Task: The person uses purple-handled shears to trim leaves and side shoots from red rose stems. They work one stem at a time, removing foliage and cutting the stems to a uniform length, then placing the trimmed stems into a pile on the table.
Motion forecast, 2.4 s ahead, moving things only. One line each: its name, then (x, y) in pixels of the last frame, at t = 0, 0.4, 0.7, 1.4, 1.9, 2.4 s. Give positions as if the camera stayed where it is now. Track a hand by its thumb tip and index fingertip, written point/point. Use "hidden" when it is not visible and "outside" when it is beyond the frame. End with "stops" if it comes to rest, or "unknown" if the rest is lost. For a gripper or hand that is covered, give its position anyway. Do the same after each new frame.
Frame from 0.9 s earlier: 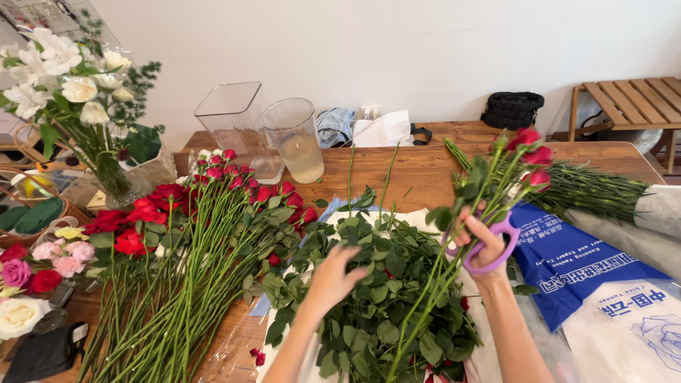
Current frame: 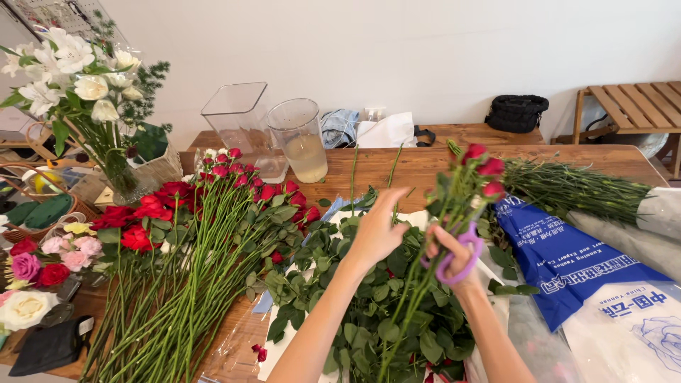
purple-handled shears: (460, 255) (442, 241) (437, 238) (413, 256) (424, 259) (426, 251)
bunch of red rose stems: (442, 236) (424, 226) (418, 226) (392, 243) (402, 242) (409, 242)
left hand: (406, 228)/(410, 190) (418, 212)/(420, 211) (409, 213)/(404, 220) (382, 215)/(384, 187) (389, 238)/(391, 234) (368, 263)/(366, 270)
right hand: (440, 224)/(434, 229) (417, 219)/(411, 227) (413, 217)/(413, 223) (386, 235)/(377, 239) (405, 243)/(393, 233) (406, 227)/(410, 222)

